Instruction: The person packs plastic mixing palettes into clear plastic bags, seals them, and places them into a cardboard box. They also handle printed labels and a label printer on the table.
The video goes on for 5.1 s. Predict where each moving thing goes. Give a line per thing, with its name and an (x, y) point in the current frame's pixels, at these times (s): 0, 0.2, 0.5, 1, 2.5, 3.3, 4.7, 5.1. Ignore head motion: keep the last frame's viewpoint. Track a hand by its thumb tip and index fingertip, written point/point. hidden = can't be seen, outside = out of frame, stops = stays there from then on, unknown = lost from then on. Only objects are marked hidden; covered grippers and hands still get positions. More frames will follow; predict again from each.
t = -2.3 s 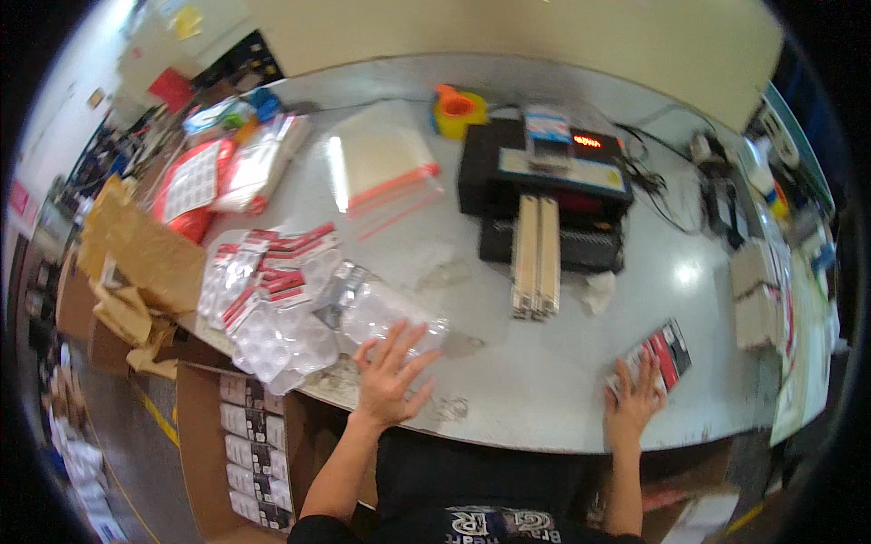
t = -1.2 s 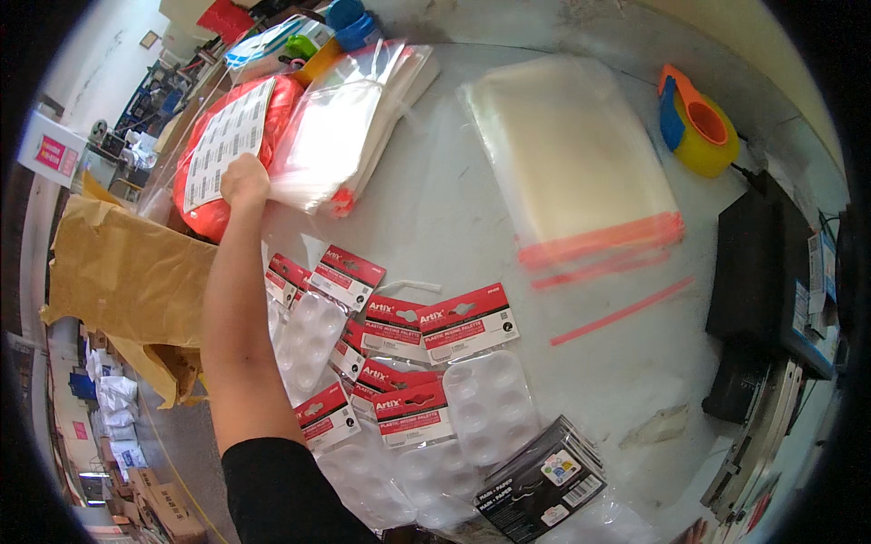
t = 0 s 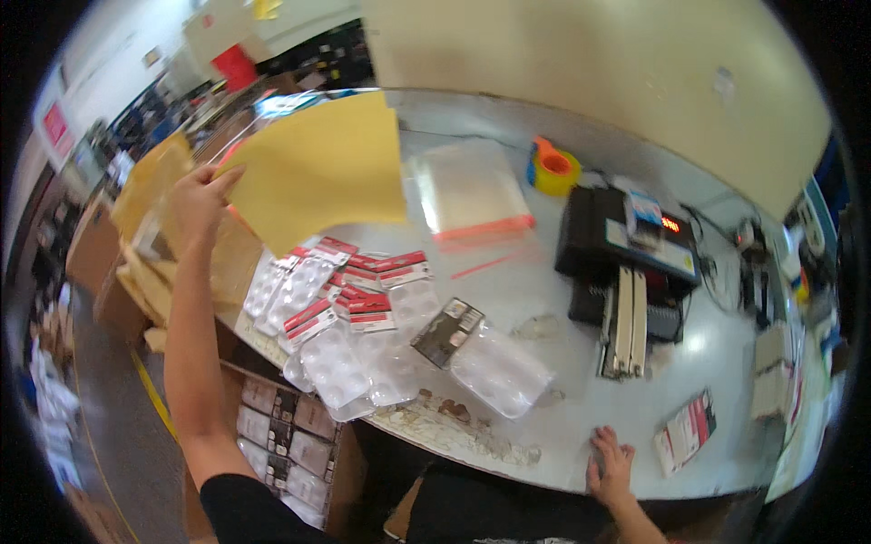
barcode label sheet: (320, 170) (411, 132) (660, 414) (596, 461) (590, 404) (599, 404) (656, 463) (578, 463)
barcode label sheet: hidden hidden hidden hidden (557, 366) (599, 344) stops
crumpled white tissue: (661, 358) (661, 358) (661, 358) (661, 358) (661, 358) (685, 358) stops
left hand: (237, 168)/(228, 183) (298, 164)/(285, 177) outside/(550, 540) (549, 514)/(572, 472) (556, 462)/(564, 434) (558, 460)/(560, 421) (573, 433)/(574, 394) (546, 470)/(542, 448)
right hand: (593, 464)/(595, 442) (580, 472)/(588, 450) (659, 518)/(638, 464) (602, 463)/(613, 447) (605, 408)/(637, 400) (644, 381)/(653, 379) (693, 473)/(690, 472) (629, 480)/(628, 479)

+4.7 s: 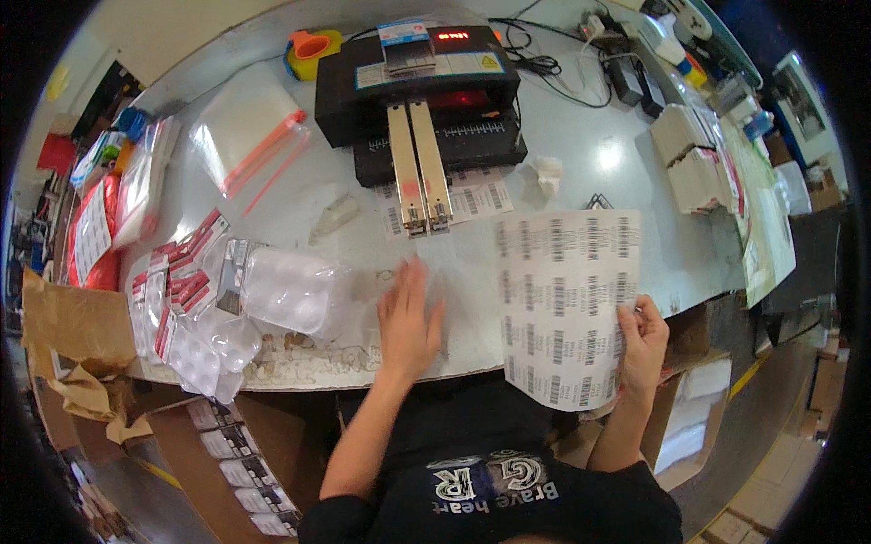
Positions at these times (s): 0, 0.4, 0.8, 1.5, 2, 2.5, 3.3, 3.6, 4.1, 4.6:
barcode label sheet: (568, 306) (451, 344) (410, 344) (474, 376) (455, 362) (463, 391) (451, 293) (420, 323) stops
small barcode sticker: hidden hidden hidden hidden hidden (466, 375) (395, 359) (358, 332) (304, 287) hidden
left hand: (442, 307)/(419, 265) (402, 371)/(389, 346) (349, 365)/(340, 349) (455, 401)/(446, 388) (433, 393)/(432, 376) (429, 392)/(429, 382) (406, 351)/(380, 310) (348, 367)/(332, 330) (338, 347)/(297, 307) (283, 331)/(257, 317)
right hand: (621, 307)/(618, 307) (528, 343)/(529, 341) (495, 356)/(500, 342) (502, 360)/(498, 343) (464, 389)/(451, 370) (472, 367)/(467, 353) (408, 353)/(404, 321) (315, 294)/(327, 284) (295, 277)/(308, 264) (325, 250)/(327, 237)

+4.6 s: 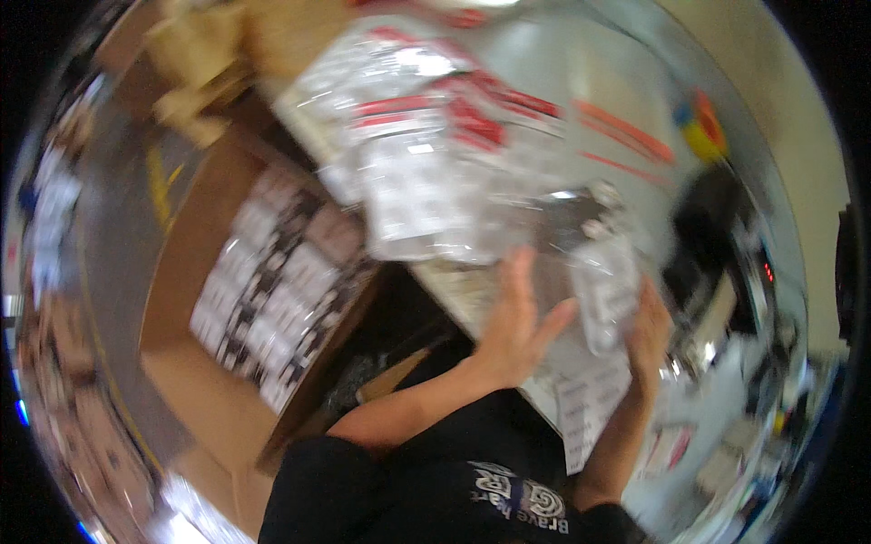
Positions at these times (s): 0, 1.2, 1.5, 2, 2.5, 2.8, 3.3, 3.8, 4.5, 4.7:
sealed clear bag of palettes: (588, 265) (268, 374) (259, 376) stops
stack of red-carded palettes: (435, 150) (435, 150) (435, 150) (442, 137) (471, 185) (500, 207) (504, 218) (500, 146) (455, 224) (499, 229)
left hand: (582, 318)/(541, 254) (274, 384)/(283, 375) (284, 274)/(265, 240) (437, 191)/(382, 158) (476, 192)/(426, 170) (487, 216)/(448, 189) (469, 203)/(452, 193) (504, 126)/(471, 110) (444, 220)/(411, 199) (478, 244)/(452, 194)
right hand: (632, 289)/(624, 270) (474, 393)/(455, 381) (498, 328)/(501, 305) (536, 155)/(560, 172) (504, 233)/(551, 232) (541, 242)/(568, 238) (507, 224)/(541, 211) (501, 144)/(526, 137) (439, 253)/(481, 219) (472, 280)/(506, 233)

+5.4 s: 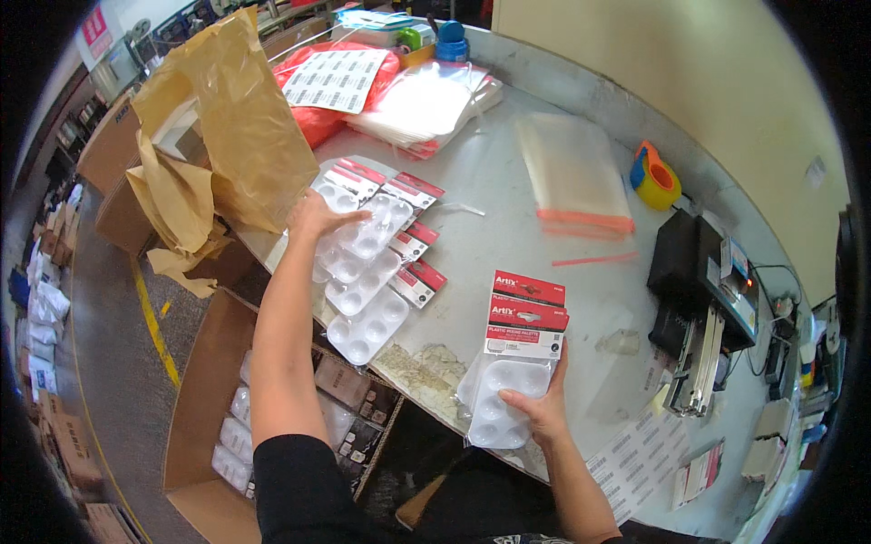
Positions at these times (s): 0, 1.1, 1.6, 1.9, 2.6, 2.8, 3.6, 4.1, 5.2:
stack of red-carded palettes: (517, 360) (516, 359) (514, 362) (516, 360) (489, 338) (510, 338) (420, 322) (431, 320) (421, 476)
left hand: (364, 214)/(308, 198) (346, 220)/(316, 205) (355, 246)/(348, 222) (373, 295)/(353, 252) (440, 355)/(414, 319) (444, 361)/(448, 311) (411, 413)/(405, 337) (422, 411)/(437, 361) (406, 491)/(430, 434)
right hand: (501, 397)/(561, 338) (499, 392)/(558, 336) (500, 390)/(558, 334) (498, 389)/(558, 333) (474, 421)/(490, 357) (474, 434)/(488, 360) (450, 434)/(486, 291) (454, 421)/(491, 286) (516, 507)/(520, 488)

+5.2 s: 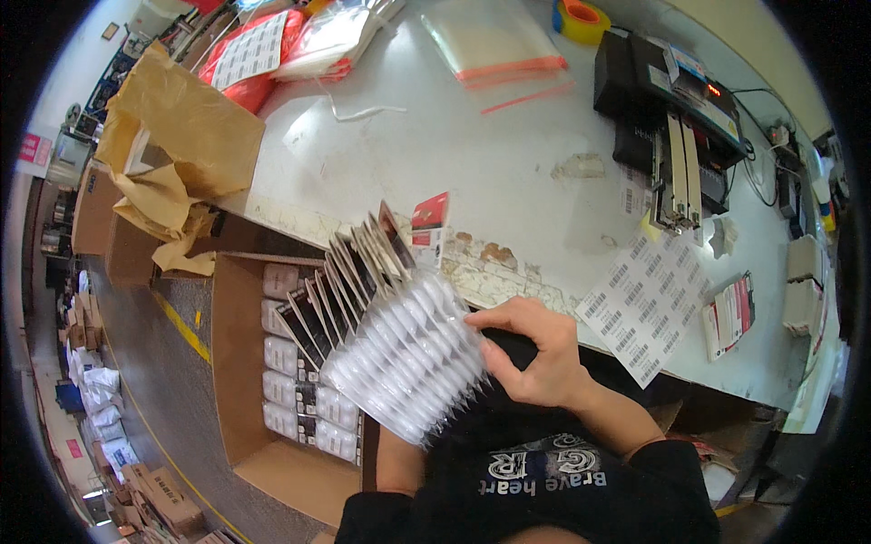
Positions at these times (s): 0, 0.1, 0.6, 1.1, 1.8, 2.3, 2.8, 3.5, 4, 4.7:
stack of red-carded palettes: (388, 333) (401, 336) (442, 341) (449, 331) (465, 314) (468, 309) (461, 299) (376, 299) (342, 321) (452, 245)
single red-carded palette: hidden hidden hidden hidden hidden hidden (422, 346) (353, 369) (360, 168) (345, 165)
left hand: (395, 363)/(412, 304) (405, 364)/(422, 302) (427, 374)/(440, 304) (419, 391)/(429, 319) (434, 405)/(445, 327) (448, 407)/(460, 326) (454, 395)/(468, 309) (393, 375)/(391, 313) (378, 352)/(380, 302) (416, 304)/(422, 257)
right hand: (487, 347)/(479, 320) (501, 351)/(498, 331) (536, 360)/(550, 333) (545, 364)/(521, 358) (528, 376)/(513, 369) (521, 390)/(519, 364) (505, 417)/(490, 386) (430, 388)/(397, 358) (379, 186)/(384, 196) (472, 305)/(445, 228)

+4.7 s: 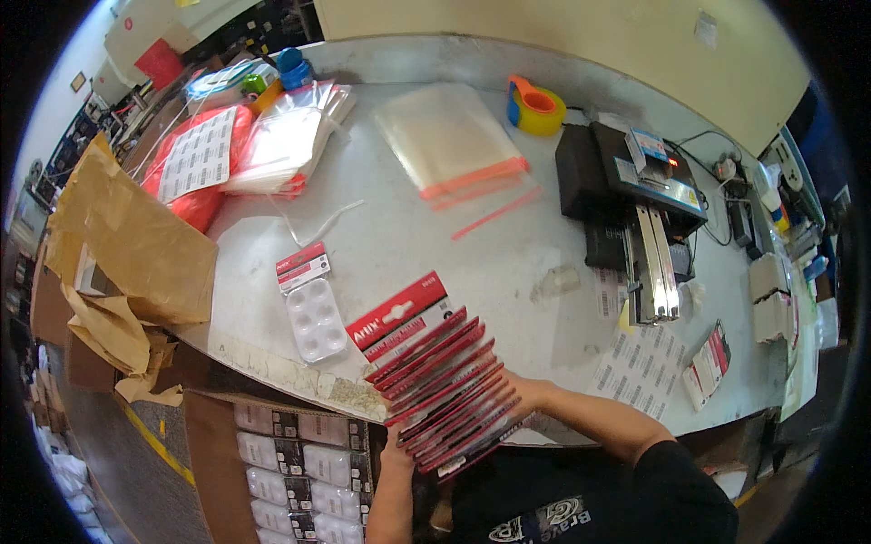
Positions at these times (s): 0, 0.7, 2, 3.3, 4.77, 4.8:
stack of red-carded palettes: (438, 381) (366, 443) (462, 454) (517, 466) (506, 477) (504, 479)
clear plastic bag with red strip: (470, 184) (484, 297) (530, 374) (495, 372) (526, 369) (525, 371)
left hand: (411, 442)/(404, 390) (409, 496)/(388, 437) (463, 527)/(455, 451) (535, 519)/(482, 457) (508, 514)/(440, 469) (510, 513)/(440, 468)
right hand: (472, 439)/(432, 371) (494, 355)/(485, 327) (501, 376)/(497, 372) (526, 417)/(532, 414) (547, 461)/(557, 437) (545, 468)/(553, 446)

